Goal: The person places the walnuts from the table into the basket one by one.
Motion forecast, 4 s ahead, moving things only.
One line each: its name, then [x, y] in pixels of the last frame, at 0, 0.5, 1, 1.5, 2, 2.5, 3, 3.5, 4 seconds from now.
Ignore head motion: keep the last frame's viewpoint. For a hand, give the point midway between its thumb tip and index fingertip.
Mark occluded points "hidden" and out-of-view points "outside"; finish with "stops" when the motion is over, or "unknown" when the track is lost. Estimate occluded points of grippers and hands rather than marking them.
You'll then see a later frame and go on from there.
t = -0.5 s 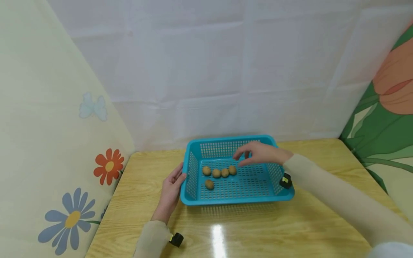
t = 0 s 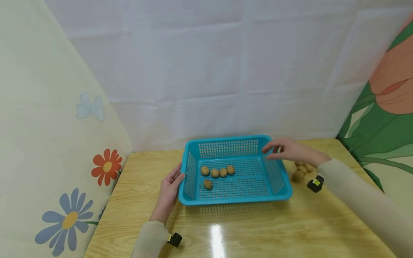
brown walnut: [299, 163] [299, 163] [299, 161] [299, 161] [298, 157] [295, 155] [284, 150] [259, 145] [236, 148]
right hand: [257, 156] [282, 156] [291, 157] [291, 158] [290, 155] [288, 153] [277, 147] [251, 145] [228, 148]

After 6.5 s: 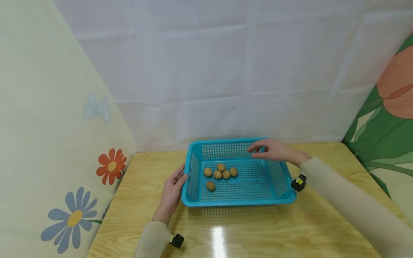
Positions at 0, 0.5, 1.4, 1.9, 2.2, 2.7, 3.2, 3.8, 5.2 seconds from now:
brown walnut: hidden [313, 171] [313, 171] [313, 171] [314, 171] [313, 166] [303, 160] [277, 151] [234, 163]
right hand: [242, 155] [272, 156] [304, 168] [305, 171] [307, 170] [306, 165] [296, 157] [270, 150] [225, 163]

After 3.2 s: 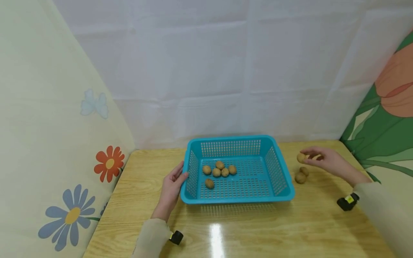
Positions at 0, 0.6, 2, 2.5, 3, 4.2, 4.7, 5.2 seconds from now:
brown walnut: [301, 158] [276, 149] [233, 160] stops
right hand: [295, 155] [269, 148] [224, 160] [223, 160] [229, 156] [283, 153] [294, 165] [294, 169]

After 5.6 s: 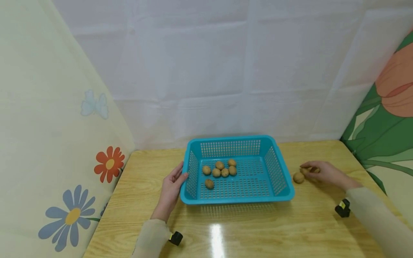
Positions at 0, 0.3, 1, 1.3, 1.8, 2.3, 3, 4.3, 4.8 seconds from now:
brown walnut: [304, 171] [306, 169] [295, 160] [282, 152] [252, 150] [238, 156] [235, 163] stops
right hand: [295, 171] [297, 168] [286, 160] [272, 152] [242, 151] [228, 157] [225, 161] [258, 149] [282, 164]

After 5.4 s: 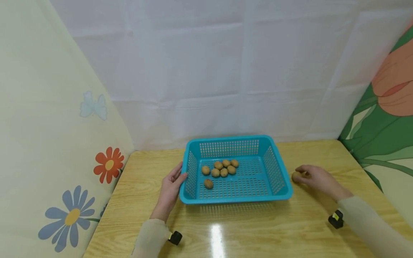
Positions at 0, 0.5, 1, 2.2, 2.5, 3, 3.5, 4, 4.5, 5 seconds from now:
brown walnut: [296, 176] [296, 175] [297, 174] [271, 145] [255, 145] [243, 150] [243, 159] [240, 162] stops
right hand: [287, 175] [288, 174] [290, 172] [263, 144] [247, 145] [234, 150] [234, 158] [232, 160] [238, 153] [269, 150]

